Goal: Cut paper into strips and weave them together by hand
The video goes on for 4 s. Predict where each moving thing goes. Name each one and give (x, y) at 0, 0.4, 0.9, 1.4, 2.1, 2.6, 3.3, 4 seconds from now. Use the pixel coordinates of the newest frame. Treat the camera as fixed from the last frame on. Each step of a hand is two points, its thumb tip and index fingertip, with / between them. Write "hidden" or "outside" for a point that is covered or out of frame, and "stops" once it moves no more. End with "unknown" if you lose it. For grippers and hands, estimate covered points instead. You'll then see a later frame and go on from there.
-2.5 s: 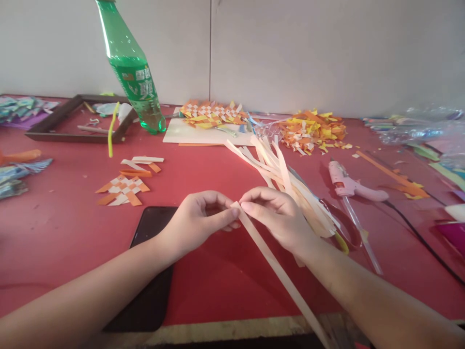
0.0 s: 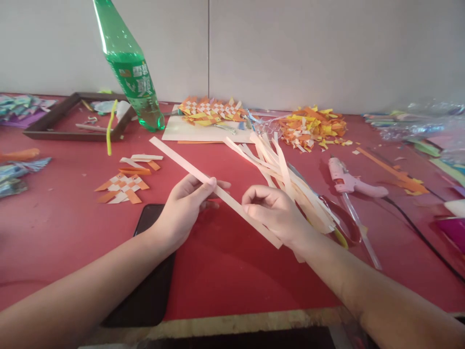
long pale peach paper strip: (216, 190) (186, 174) (242, 243) (267, 228) (278, 272) (276, 278) (270, 257) (259, 236)
left hand: (218, 178)/(218, 185) (189, 163)/(184, 173) (254, 230)/(245, 235) (213, 182)/(215, 173) (244, 208)/(239, 212) (244, 214)/(239, 218) (225, 185)/(221, 193) (242, 211)/(237, 211)
right hand: (245, 208)/(248, 211) (264, 199)/(266, 200) (242, 196)/(240, 208) (251, 203)/(260, 215) (243, 203)/(245, 208) (242, 210)/(245, 213) (242, 210)/(245, 211) (242, 214)/(246, 214)

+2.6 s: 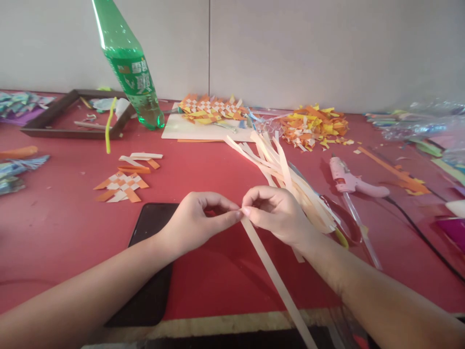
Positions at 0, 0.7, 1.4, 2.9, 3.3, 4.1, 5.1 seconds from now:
long pale peach paper strip: (276, 278) (271, 257) (260, 235) (182, 170) (226, 208) (258, 223) (263, 259)
left hand: (244, 214)/(239, 217) (226, 184)/(221, 192) (242, 211)/(238, 211) (182, 160)/(180, 170) (219, 178)/(213, 193) (226, 185)/(218, 173) (231, 203)/(236, 207)
right hand: (242, 209)/(245, 213) (243, 210)/(246, 211) (242, 213)/(246, 214) (250, 206)/(253, 208) (268, 181)/(268, 194) (248, 200)/(255, 196) (237, 216)/(235, 225)

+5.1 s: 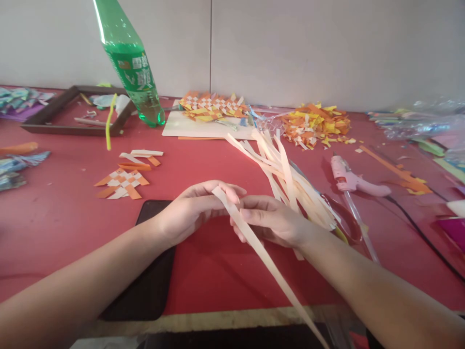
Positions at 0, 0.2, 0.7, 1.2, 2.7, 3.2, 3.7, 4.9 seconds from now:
long pale peach paper strip: (263, 256) (265, 256) (260, 272) (245, 276) (254, 271) (253, 270) (251, 265) (244, 258)
left hand: (232, 200)/(237, 204) (224, 194)/(230, 180) (242, 201)/(235, 209) (239, 204)/(234, 217) (240, 199)/(231, 214) (237, 193)/(228, 208) (239, 199)/(233, 213) (238, 195)/(232, 212)
right hand: (238, 213)/(235, 222) (237, 208)/(246, 217) (242, 194)/(240, 201) (240, 206)/(244, 211) (243, 199)/(246, 208) (241, 199)/(249, 209) (248, 195)/(247, 204) (244, 198)/(248, 208)

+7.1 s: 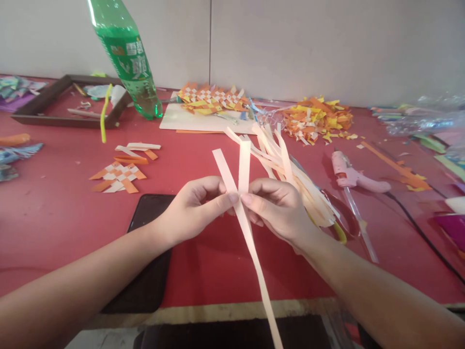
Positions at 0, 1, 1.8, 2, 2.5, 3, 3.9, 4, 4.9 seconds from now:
long pale peach paper strip: (251, 245) (249, 240) (241, 231) (243, 231) (242, 231) (243, 231) (241, 228) (242, 226) (244, 224)

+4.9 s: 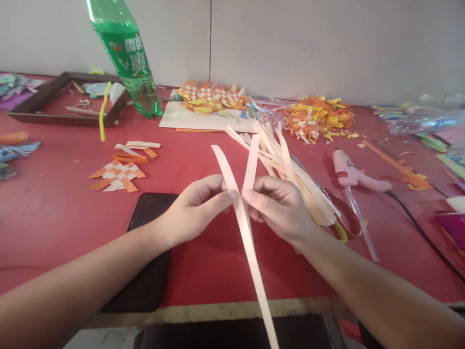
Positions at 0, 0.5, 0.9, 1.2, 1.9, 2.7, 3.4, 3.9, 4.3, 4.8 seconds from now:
long pale peach paper strip: (244, 223) (241, 219) (240, 215) (243, 215) (245, 210) (245, 209) (243, 206) (241, 201) (240, 199) (237, 198)
left hand: (240, 190)/(235, 205) (242, 195)/(241, 211) (238, 192)/(238, 209) (242, 194)/(240, 213) (241, 191)/(245, 212) (243, 194)/(248, 212) (242, 192)/(241, 207) (246, 197)/(251, 217) (243, 197)/(242, 218) (243, 197)/(243, 213)

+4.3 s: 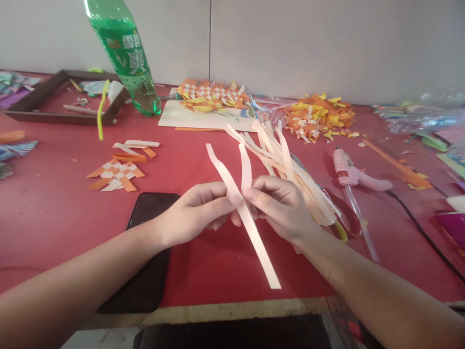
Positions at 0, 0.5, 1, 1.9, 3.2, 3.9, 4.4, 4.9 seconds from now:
long pale peach paper strip: (240, 199) (237, 198) (235, 192) (232, 187) (226, 177) (232, 177) (256, 180) (351, 131)
left hand: (243, 197)/(242, 218) (243, 196)/(243, 213) (242, 202)/(244, 217) (242, 202)/(249, 217) (244, 203)/(246, 215) (240, 200)/(232, 225) (252, 232)/(232, 260) (249, 224)/(244, 235)
right hand: (244, 193)/(252, 207) (242, 198)/(254, 213) (241, 197)/(252, 215) (245, 196)/(257, 214) (242, 200)/(251, 215) (239, 216)/(255, 217) (245, 173)/(235, 180) (312, 132)/(317, 139)

